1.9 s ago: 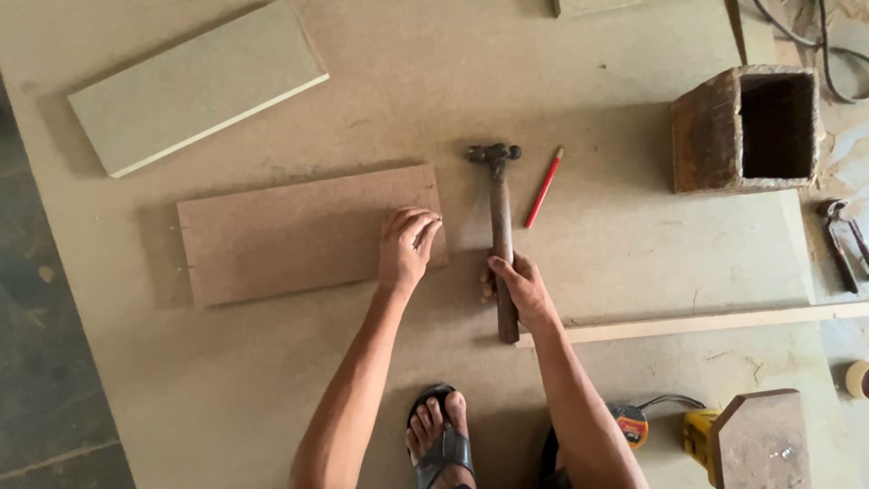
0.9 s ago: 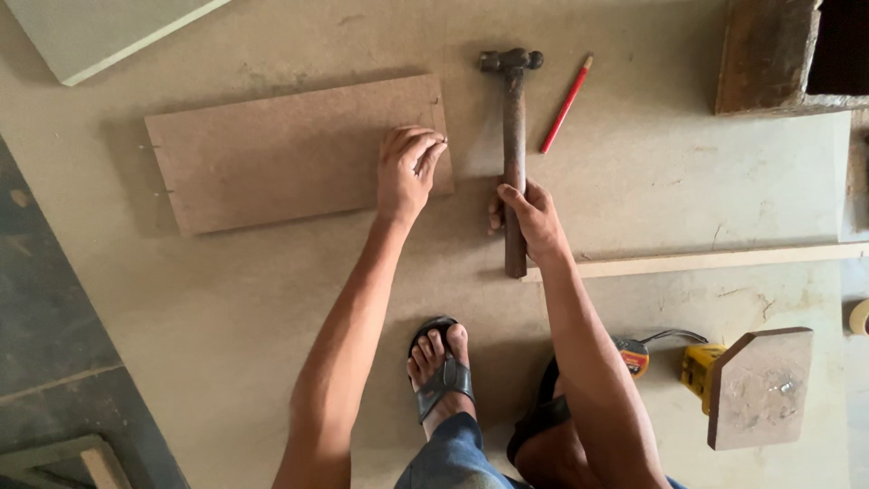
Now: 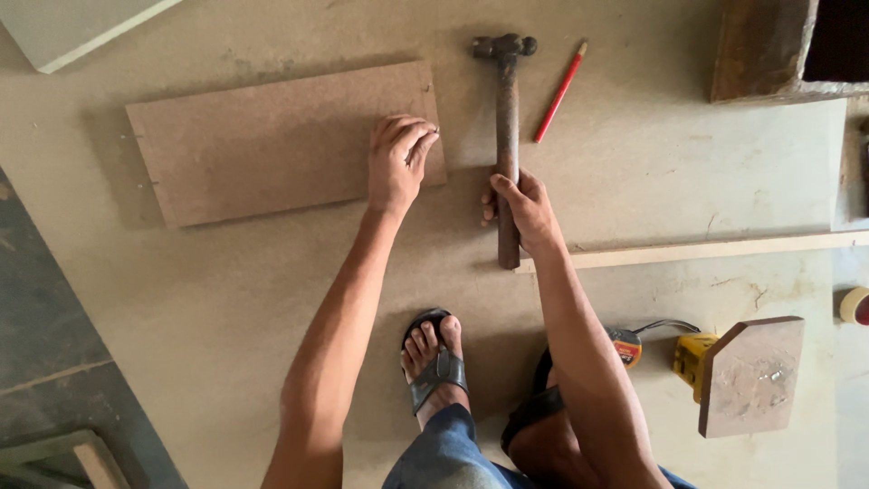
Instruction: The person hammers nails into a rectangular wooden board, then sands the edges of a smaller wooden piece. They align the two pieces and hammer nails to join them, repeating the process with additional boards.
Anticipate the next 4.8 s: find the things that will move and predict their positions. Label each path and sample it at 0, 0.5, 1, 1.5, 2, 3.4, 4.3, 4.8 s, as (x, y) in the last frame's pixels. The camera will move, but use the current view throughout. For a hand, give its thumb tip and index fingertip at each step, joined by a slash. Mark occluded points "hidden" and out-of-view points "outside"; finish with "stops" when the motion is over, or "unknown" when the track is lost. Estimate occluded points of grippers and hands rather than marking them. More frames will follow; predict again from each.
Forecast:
ball-peen hammer: (508, 141) (508, 141) (507, 140) (508, 140) (508, 140) (518, 159) (515, 153) (517, 166)
right hand: (496, 177)/(495, 181) (496, 177)/(494, 180) (495, 178)/(494, 181) (496, 177)/(494, 181) (495, 177)/(494, 181) (541, 221)/(558, 195) (537, 227)/(558, 208) (535, 229)/(556, 209)

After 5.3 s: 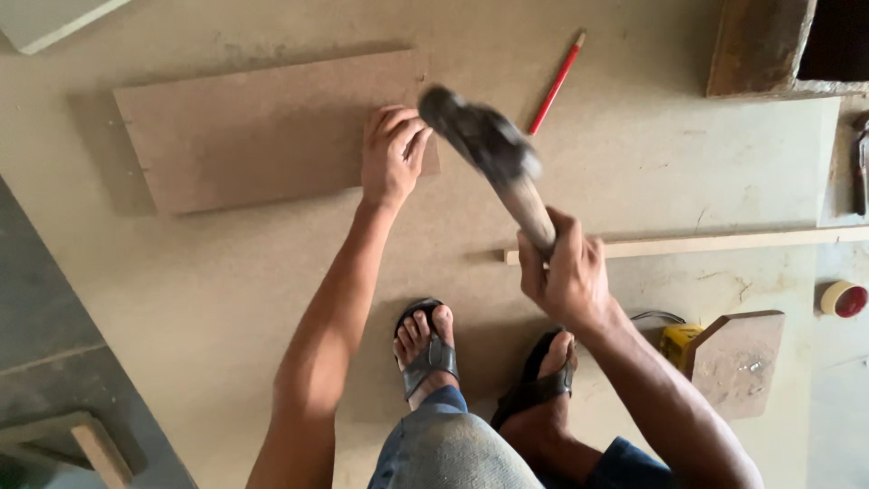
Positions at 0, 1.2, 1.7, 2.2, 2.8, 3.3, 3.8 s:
ball-peen hammer: (519, 193) (491, 164) (582, 125) (629, 138) (629, 171) stops
left hand: (427, 129)/(421, 126) (429, 126)/(426, 124) (430, 127)/(429, 123) (386, 108)/(370, 77) (332, 104)/(314, 78) (338, 115)/(321, 88) (339, 106)/(320, 77)
right hand: (524, 237)/(545, 216) (508, 207)/(527, 196) (574, 179)/(593, 170) (601, 172)/(638, 143) (471, 67)/(463, 53) (468, 87)/(457, 68) (464, 67)/(458, 56)

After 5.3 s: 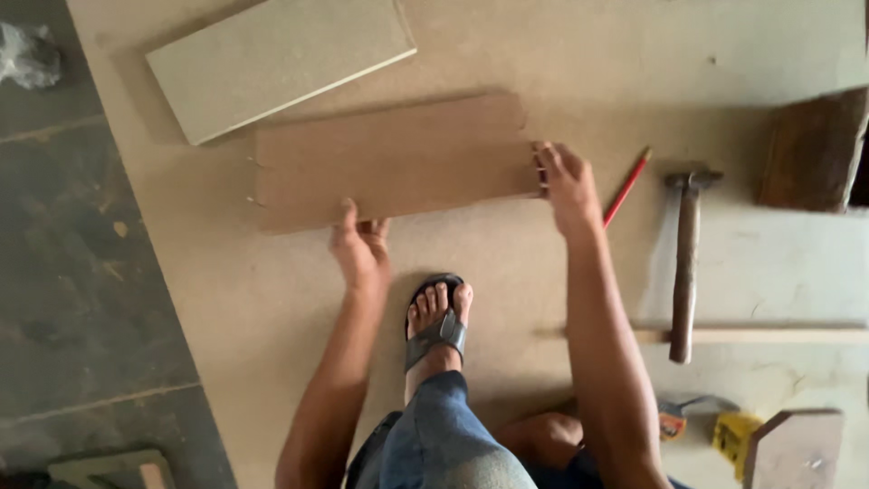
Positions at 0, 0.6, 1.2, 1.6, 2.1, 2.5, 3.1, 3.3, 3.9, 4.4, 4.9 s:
brown rectangular board with nails: (394, 163) (365, 108) (399, 139) stops
left hand: (349, 206)/(347, 197) (320, 154)/(341, 156) (370, 196)/(380, 215) (431, 190)/(424, 153) stops
right hand: (543, 145)/(531, 148) (502, 123)/(503, 105) (573, 145)/(574, 138) (542, 178)/(539, 148) (546, 179)/(539, 144) (549, 172)/(542, 143) (547, 171)/(542, 143) (549, 170)/(542, 143) (547, 172)/(541, 143) (551, 170)/(542, 143) (553, 167)/(569, 119)

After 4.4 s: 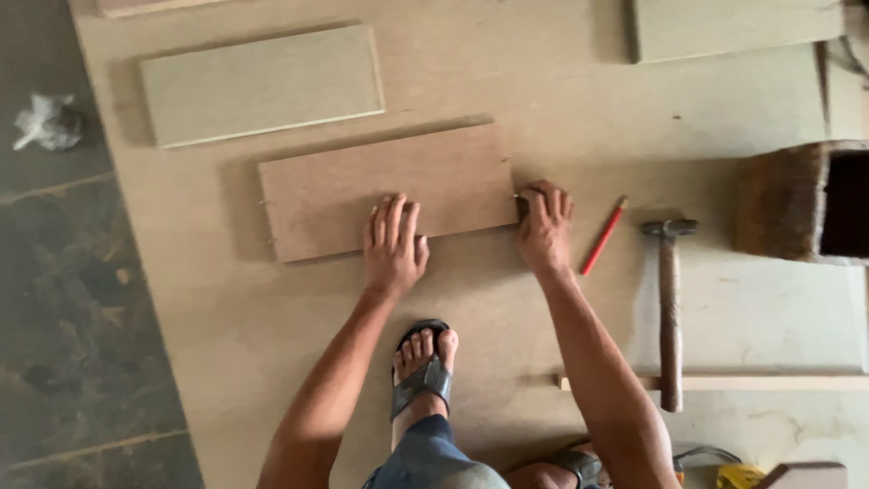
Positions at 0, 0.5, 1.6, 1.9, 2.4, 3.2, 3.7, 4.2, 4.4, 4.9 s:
brown rectangular board with nails: (388, 192) (388, 192) (385, 193) (382, 197) (249, 258) stops
pale greenish rectangular board: (262, 84) (262, 84) (262, 84) (262, 84) (262, 84) (262, 84) (574, 81) (596, 240) (594, 257) (596, 273)
small brown wooden piece with cut corners: (807, 477) (807, 477) (807, 477) (807, 477) (807, 477) (807, 477) (807, 477) (807, 477) (807, 477) (760, 478)
left hand: (420, 238)/(412, 203) (422, 239)/(413, 203) (435, 248)/(436, 142) (426, 250)/(436, 144) (298, 307)/(294, 205) (337, 146)/(319, 40) (549, 228)/(519, 30) (596, 318)/(563, 258) (562, 287)/(542, 299) (552, 295)/(538, 294)
right hand: (534, 218)/(525, 193) (537, 215)/(548, 171) (536, 216)/(550, 173) (540, 212)/(550, 173) (537, 211)/(543, 177) (519, 195)/(536, 160) (543, 158)/(545, 142) (636, 312)/(609, 255) (695, 348)/(706, 311) outside/(796, 469)

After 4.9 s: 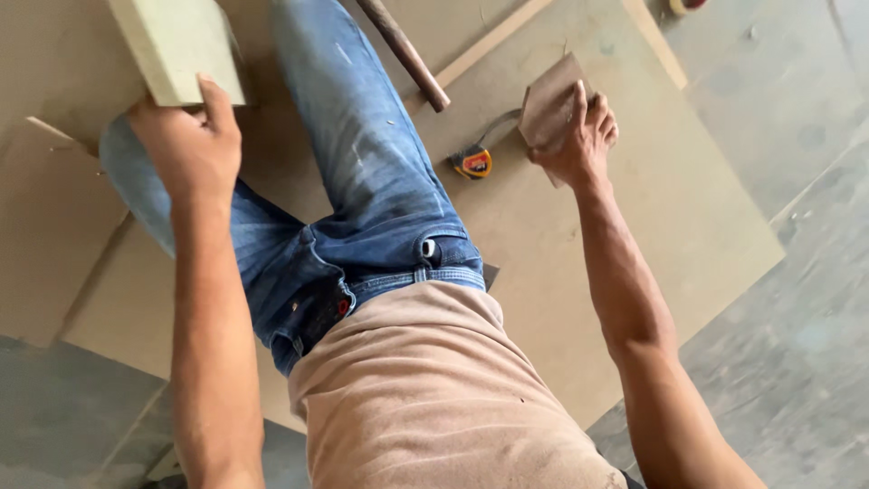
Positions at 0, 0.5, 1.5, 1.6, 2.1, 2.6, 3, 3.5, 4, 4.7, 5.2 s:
pale greenish rectangular board: (176, 41) (145, 17) (166, 11) (167, 16) (188, 43) (187, 73) (226, 67) (231, 59) (243, 66) (241, 67) (248, 65)
small brown wooden piece with cut corners: (554, 111) (606, 173) (593, 188) stops
left hand: (201, 88)/(206, 97) (187, 78)/(178, 71) (201, 68)/(192, 63) (201, 67)/(182, 61) (204, 101)/(179, 97) (184, 139)/(140, 99) (231, 138)/(169, 85) (238, 140)/(172, 88) (238, 140)/(184, 93) (238, 138)/(191, 92) (245, 141)/(194, 93)
right hand: (531, 157)/(582, 83) (593, 151)/(640, 163) (528, 169)/(577, 134) (527, 177)/(575, 139) (537, 172)/(539, 132) (273, 145)/(206, 13) (230, 102)/outside (268, 137)/(169, 65) (255, 192)/(159, 146) (285, 8)/outside (269, 151)/(150, 112)

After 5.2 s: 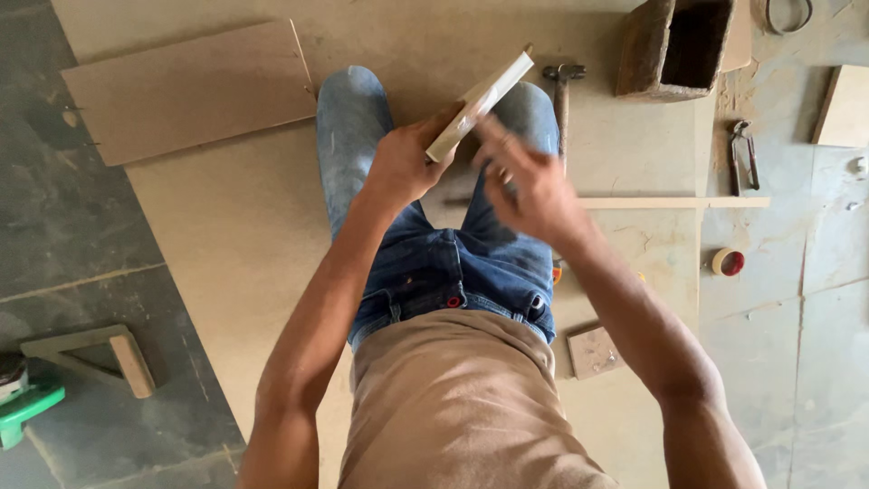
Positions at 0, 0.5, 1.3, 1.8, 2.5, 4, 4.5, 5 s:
right hand: (498, 169)/(486, 101) (479, 178)/(472, 106) (462, 207)/(445, 146) (472, 186)/(458, 127) (537, 120)/(541, 48) (563, 109)/(558, 38) (555, 95)/(549, 33) (503, 152)/(498, 88)

